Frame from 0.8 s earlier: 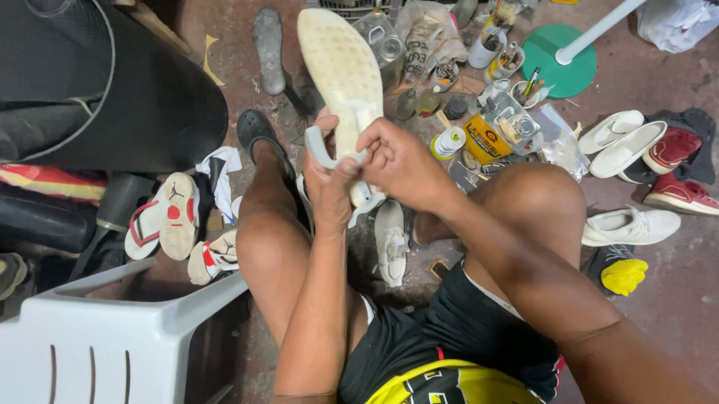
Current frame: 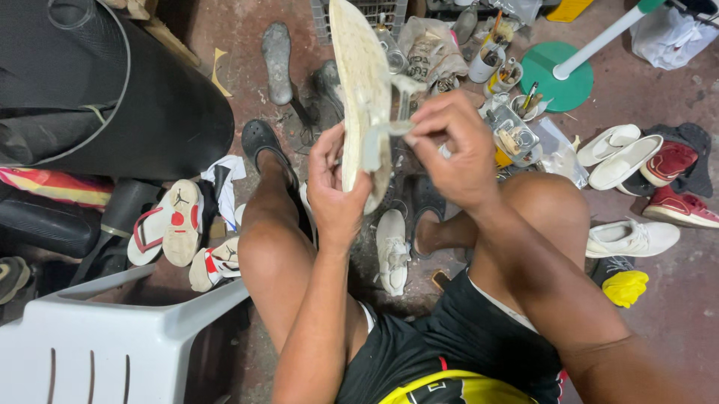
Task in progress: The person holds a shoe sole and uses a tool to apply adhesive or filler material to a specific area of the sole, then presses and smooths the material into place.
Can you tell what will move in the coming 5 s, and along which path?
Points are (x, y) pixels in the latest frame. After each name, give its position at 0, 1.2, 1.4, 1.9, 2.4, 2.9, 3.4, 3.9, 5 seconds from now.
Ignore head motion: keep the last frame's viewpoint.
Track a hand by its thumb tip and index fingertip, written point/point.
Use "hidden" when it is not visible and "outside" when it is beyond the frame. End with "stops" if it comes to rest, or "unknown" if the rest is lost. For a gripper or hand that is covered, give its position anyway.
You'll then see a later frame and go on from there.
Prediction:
cream shoe sole: (362, 95) (348, 102) (351, 98) (354, 102) (337, 125) (397, 89) (407, 96) (426, 83) (428, 82)
gray plastic shank piece: (399, 119) (358, 126) (360, 129) (366, 134) (359, 154) (411, 107) (424, 124) (430, 112) (414, 116)
left hand: (368, 169)/(341, 129) (352, 167)/(329, 116) (351, 164)/(330, 118) (344, 151)/(324, 118) (327, 133)/(325, 130) (396, 178)/(382, 137) (427, 195)/(381, 151) (390, 179)/(368, 159) (368, 182)/(357, 160)
right hand: (413, 139)/(418, 134) (377, 158)/(386, 126) (376, 155)/(385, 109) (377, 158)/(377, 133) (370, 175)/(369, 148) (425, 115)/(403, 101) (430, 126)/(403, 99) (429, 137)/(410, 98) (415, 136)/(420, 87)

